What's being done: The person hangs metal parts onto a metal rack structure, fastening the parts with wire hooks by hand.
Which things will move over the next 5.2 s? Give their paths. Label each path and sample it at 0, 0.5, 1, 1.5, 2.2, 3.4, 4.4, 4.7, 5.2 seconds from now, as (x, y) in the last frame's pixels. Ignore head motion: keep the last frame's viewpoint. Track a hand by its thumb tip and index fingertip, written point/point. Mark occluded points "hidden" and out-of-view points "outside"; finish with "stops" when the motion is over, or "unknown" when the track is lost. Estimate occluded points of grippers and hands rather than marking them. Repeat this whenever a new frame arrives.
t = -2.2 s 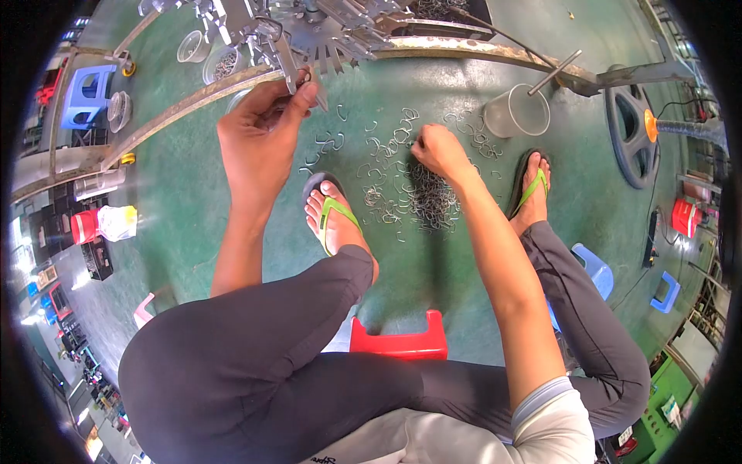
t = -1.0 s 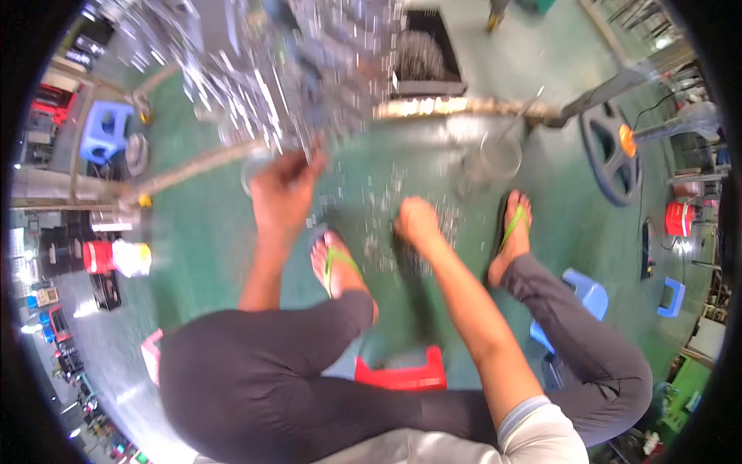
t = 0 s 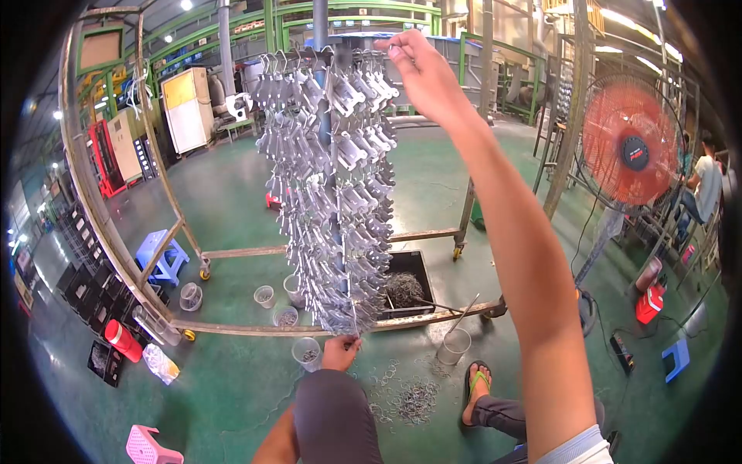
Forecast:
hanging rack loaded with silver metal parts: (330, 186) (330, 186) (330, 186) (330, 186) (330, 186) (332, 292) (355, 283) stops
small curved wire hook: hidden hidden hidden (374, 349) (365, 350) (358, 342) hidden hidden hidden
right hand: (394, 48)/(392, 46) (387, 26)/(383, 27) (378, 53)/(375, 50) (375, 351)/(376, 347) (367, 353)/(368, 351) (358, 342)/(364, 343) (366, 335)/(370, 339) stops

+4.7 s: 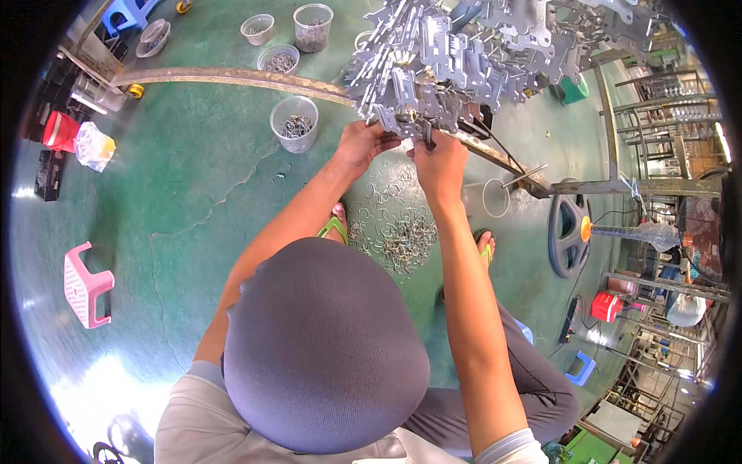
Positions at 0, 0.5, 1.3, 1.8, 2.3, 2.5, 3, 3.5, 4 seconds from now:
hanging rack loaded with silver metal parts: (458, 52) (457, 48) outside outside outside outside hidden hidden hidden
left hand: (386, 120)/(395, 123) (386, 122)/(396, 122) (380, 126)/(396, 127) (387, 126)/(399, 129) (384, 128)/(392, 132) (383, 130)/(391, 133) (383, 130)/(389, 134) (391, 133)/(396, 136) (387, 129)/(393, 138)
right hand: (419, 138)/(420, 143) (417, 132)/(421, 140) (610, 101)/(612, 84) (667, 72)/(669, 50) unknown

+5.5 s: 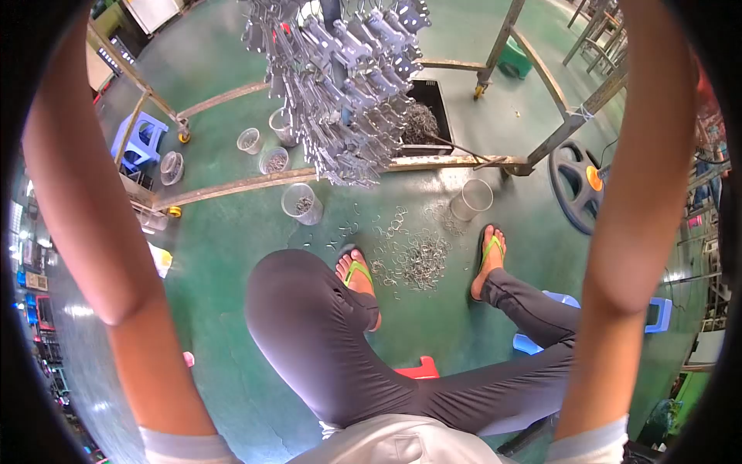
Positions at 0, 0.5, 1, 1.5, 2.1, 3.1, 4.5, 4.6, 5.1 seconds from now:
hanging rack loaded with silver metal parts: (339, 75) (344, 102) (335, 105) (341, 108) (346, 98) (342, 134) stops
flat silver metal bracket: hidden hidden hidden hidden hidden (361, 193) (349, 182) (350, 181) (354, 189)

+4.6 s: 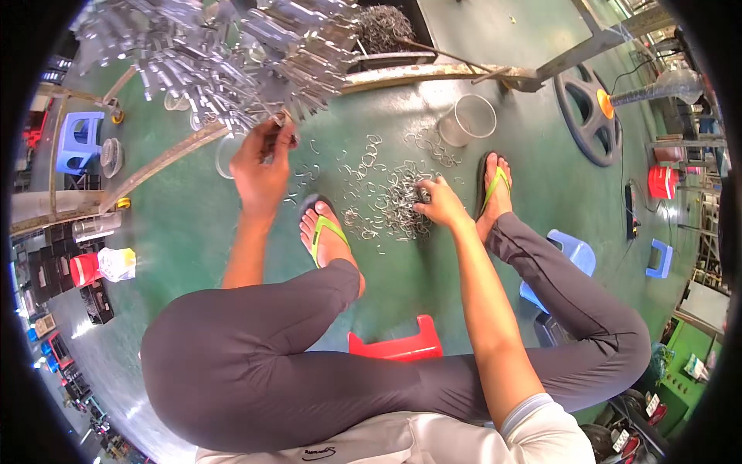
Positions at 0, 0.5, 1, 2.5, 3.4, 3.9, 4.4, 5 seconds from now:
flat silver metal bracket: (285, 121) (293, 132) (293, 131) (292, 120) (289, 115) (291, 123) (303, 131) (316, 150)
small curved wire hook: hidden hidden (386, 145) (307, 132) (299, 141) (303, 142) (307, 153) (323, 173)
small curved wire hook: hidden hidden hidden hidden hidden (385, 138) (380, 154) (380, 94)
left hand: (287, 128)/(281, 120) (292, 136)/(282, 129) (289, 139)/(281, 134) (283, 122)/(280, 117) (290, 128)/(288, 124) (293, 135)/(291, 133) (301, 142)/(301, 143) (321, 166)/(321, 170)
right hand: (417, 205)/(423, 189) (386, 143)/(386, 142) (389, 153)/(394, 153) (312, 134)/(313, 126) (330, 126)/(335, 122) (389, 141)/(392, 138) (384, 149)/(392, 148) (387, 105)/(387, 93)

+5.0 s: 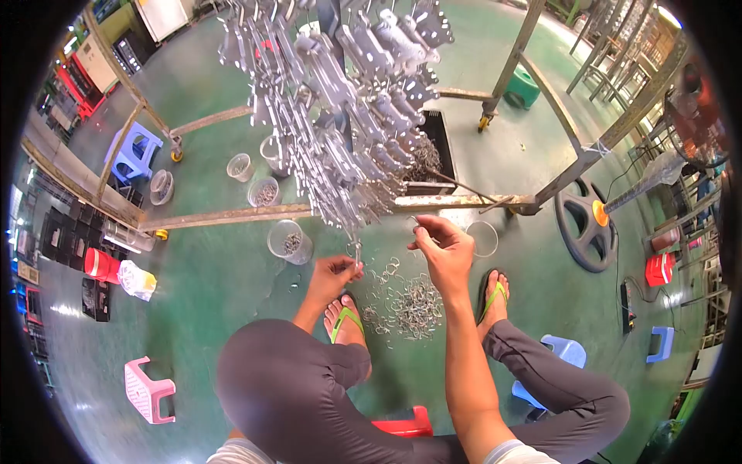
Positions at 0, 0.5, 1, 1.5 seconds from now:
small curved wire hook: (359, 270) (366, 286) (362, 287) (360, 284)
small curved wire hook: (414, 220) (381, 131) (321, 15) (321, 12)
left hand: (359, 265)/(358, 268) (366, 288)/(365, 290) (364, 291)/(357, 294) (359, 291)/(353, 291)
right hand: (417, 229)/(418, 220) (395, 136)/(393, 117) (349, 17)/(345, 15) (333, 34)/(333, 30)

